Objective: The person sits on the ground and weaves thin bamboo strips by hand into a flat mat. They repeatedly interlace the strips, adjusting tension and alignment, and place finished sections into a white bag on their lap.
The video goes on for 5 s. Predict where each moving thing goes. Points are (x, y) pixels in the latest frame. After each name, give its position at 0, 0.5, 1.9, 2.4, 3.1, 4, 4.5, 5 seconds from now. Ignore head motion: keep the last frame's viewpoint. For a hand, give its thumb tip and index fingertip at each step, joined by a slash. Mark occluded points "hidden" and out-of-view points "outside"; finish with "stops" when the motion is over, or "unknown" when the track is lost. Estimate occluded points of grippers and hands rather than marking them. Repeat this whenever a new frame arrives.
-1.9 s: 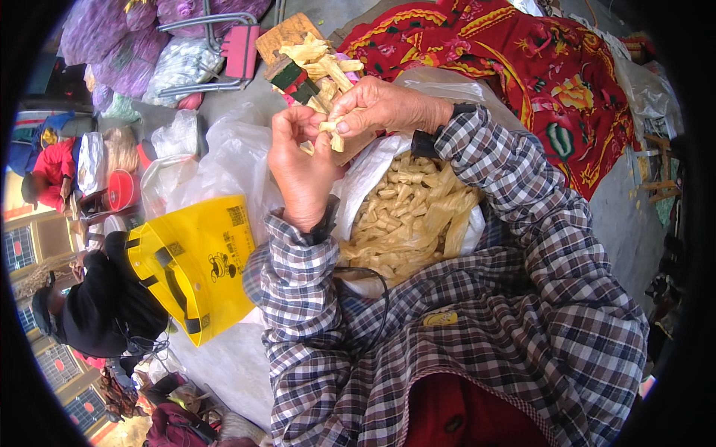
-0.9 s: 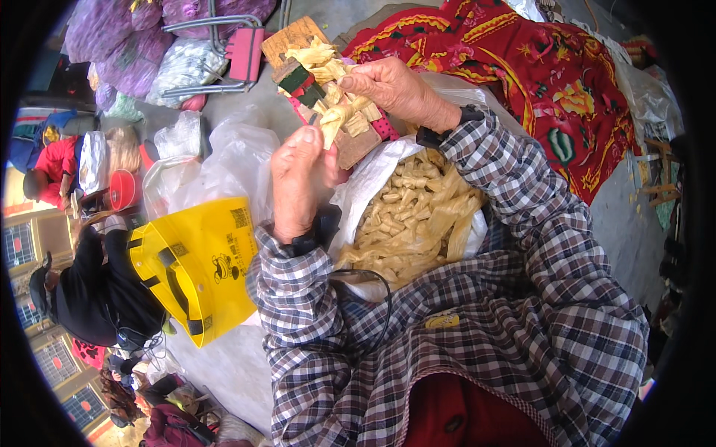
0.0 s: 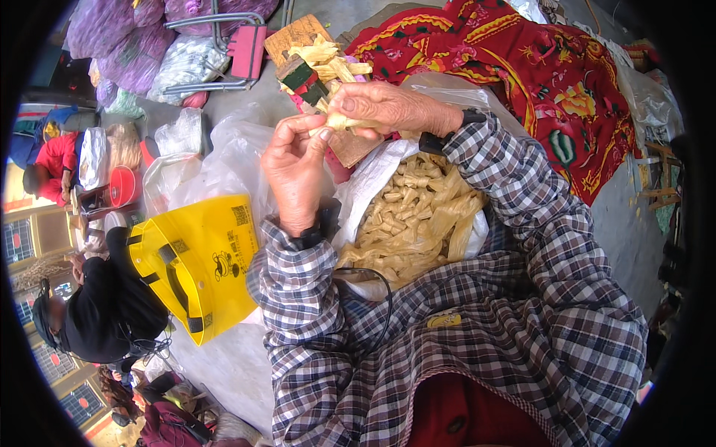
pale yellow pliable strip: (338, 122) (342, 132) (327, 116) (340, 126) (336, 93) (335, 119) (335, 135) (336, 124)
left hand: (328, 131)/(319, 123) (344, 132)/(344, 152) (328, 126)/(323, 129) (346, 130)/(341, 133) (328, 125)/(341, 151) (328, 120)/(321, 118) (313, 117)/(330, 113) (341, 136)/(326, 119)
right hand: (341, 111)/(343, 122) (347, 126)/(341, 132) (350, 96)/(358, 93) (341, 121)/(350, 129) (344, 101)/(325, 95) (337, 133)/(338, 118) (335, 126)/(329, 113) (342, 128)/(346, 128)

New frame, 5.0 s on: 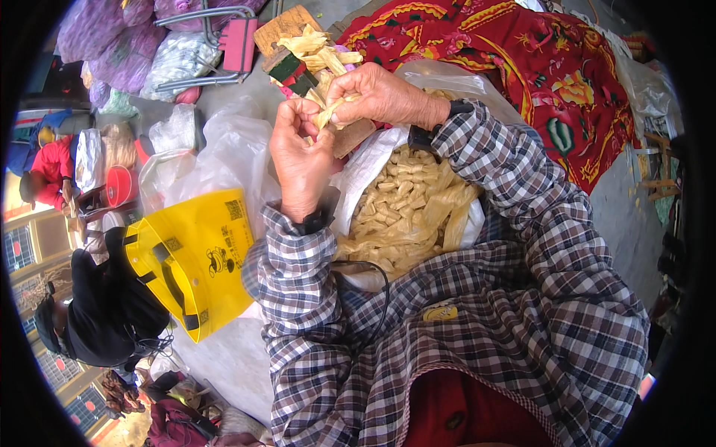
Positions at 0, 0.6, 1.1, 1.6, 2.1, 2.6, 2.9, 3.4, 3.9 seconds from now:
pale yellow pliable strip: (327, 114) (318, 119) (324, 108) (342, 107) (330, 109) (327, 116) (330, 120) (321, 121) (321, 97)
left hand: (332, 126)/(317, 110) (318, 123)/(305, 114) (327, 113)/(333, 129) (329, 109)/(328, 104) (324, 118)/(318, 108) (332, 120)/(326, 123) (318, 121)/(325, 145) (333, 119)/(326, 109) (308, 108)/(307, 106)
right hand: (333, 118)/(337, 117) (328, 113)/(324, 126) (319, 94)/(318, 109) (322, 83)/(327, 89) (327, 85)/(332, 95) (324, 110)/(333, 124) (337, 114)/(335, 124) (339, 117)/(341, 118) (334, 84)/(338, 80)

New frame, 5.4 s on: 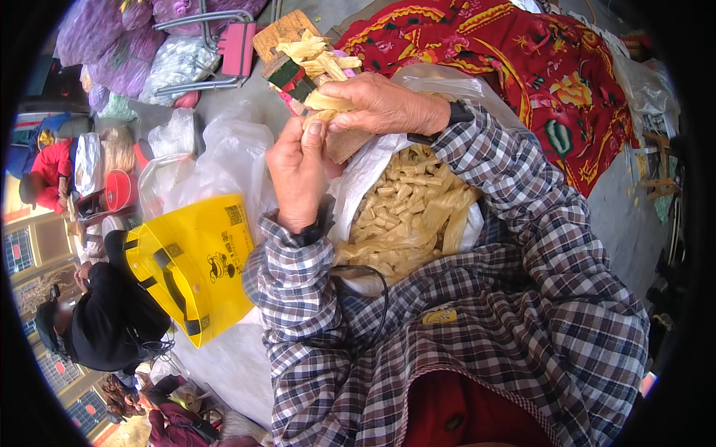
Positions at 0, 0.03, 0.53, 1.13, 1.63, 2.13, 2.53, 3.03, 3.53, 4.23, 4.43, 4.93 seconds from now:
pale yellow pliable strip: (323, 106) (323, 109) (334, 130) (330, 118) (319, 113) (358, 123) (353, 109) (334, 131) (321, 102) (339, 118) (333, 119) (314, 77)
left hand: (318, 121)/(325, 133) (319, 121)/(321, 131) (313, 115)/(316, 118) (326, 129)/(314, 117) (323, 125)/(316, 127) (369, 139)/(363, 154) (356, 129)/(341, 119) (346, 135)/(336, 134) (309, 115)/(305, 113) (362, 131)/(333, 118) (338, 123)/(330, 122) (288, 119)/(299, 128)
right hand: (329, 122)/(315, 101) (329, 126)/(321, 107) (333, 133)/(335, 117) (335, 126)/(334, 118) (329, 107)/(323, 115) (329, 75)/(335, 104) (339, 48)/(339, 68) (320, 90)/(329, 99) (335, 85)/(342, 84) (341, 111)/(346, 112) (334, 118)/(352, 125) (362, 42)/(343, 64)

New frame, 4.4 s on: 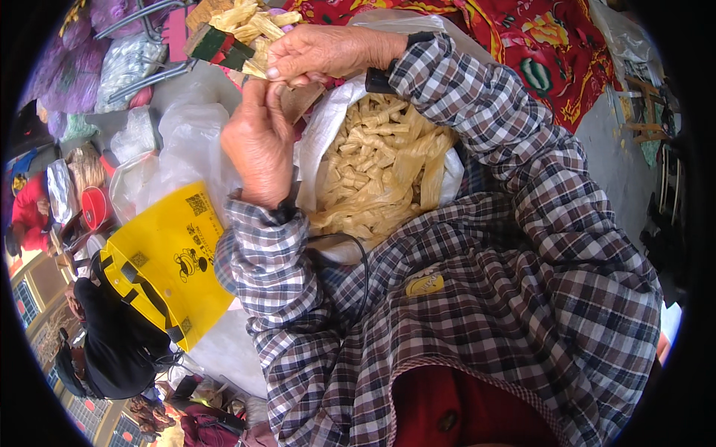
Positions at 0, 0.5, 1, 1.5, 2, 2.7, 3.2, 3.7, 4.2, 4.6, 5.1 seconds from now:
pale yellow pliable strip: (272, 80) (235, 39) (257, 75) (268, 86) (275, 94) (273, 87) (297, 72) (287, 92) (267, 66) (273, 71) (299, 86)
left hand: (278, 84)/(269, 84) (218, 93)/(234, 99) (260, 88)/(253, 93) (259, 87)/(263, 81) (254, 86)/(272, 73) (272, 94)/(256, 89) (302, 89)/(314, 111) (304, 85)/(287, 83) (258, 79)/(251, 83) (264, 87)/(259, 90) (304, 82)/(291, 94)
right hand: (271, 79)/(296, 83) outside/(263, 16) (271, 99)/(275, 82) (273, 105)/(286, 103) (277, 93)/(265, 76) (281, 89)/(280, 95) (268, 36)/(270, 57) (261, 59)/(269, 61) (265, 45)/(272, 48) (280, 46)/(287, 41) (281, 74)/(295, 77)

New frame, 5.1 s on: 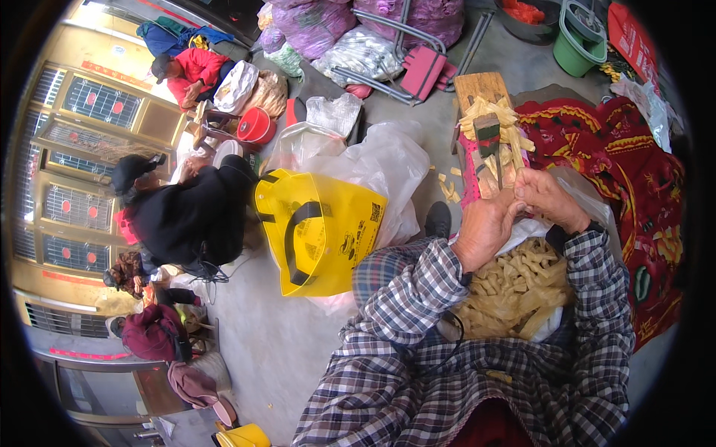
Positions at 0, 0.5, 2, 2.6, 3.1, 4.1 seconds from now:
pale yellow pliable strip: (519, 203) (518, 163) (506, 184) (503, 180) (516, 188) (496, 165)
left hand: (524, 203)/(511, 204) (446, 161)/(464, 179) (495, 190)/(492, 172) (508, 192)/(499, 196) (505, 185)/(505, 183) (485, 169)/(481, 168)
right hand: (517, 188)/(519, 195) (576, 161)/(553, 174) (504, 193)/(505, 186) (509, 172)/(499, 179) (522, 149)/(516, 155) (506, 161)/(515, 158)

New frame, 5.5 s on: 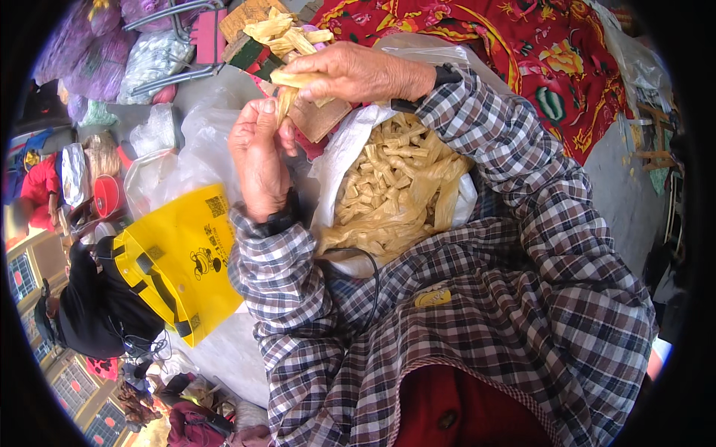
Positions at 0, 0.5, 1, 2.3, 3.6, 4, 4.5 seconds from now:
pale yellow pliable strip: (290, 87) (298, 96) (294, 114) (326, 93) (290, 80) (313, 91) (284, 91)
left hand: (276, 100)/(289, 107) (289, 98)/(290, 92) (277, 102)/(294, 96) (328, 106)/(330, 129) (283, 93)/(278, 94) (319, 107)/(299, 110) (258, 103)/(267, 117)
right hand: (298, 95)/(276, 78) (303, 115)/(312, 111) (300, 110)/(291, 98) (295, 48)/(296, 65) (300, 68)/(312, 60) (307, 80)/(319, 76) (300, 85)/(328, 94)

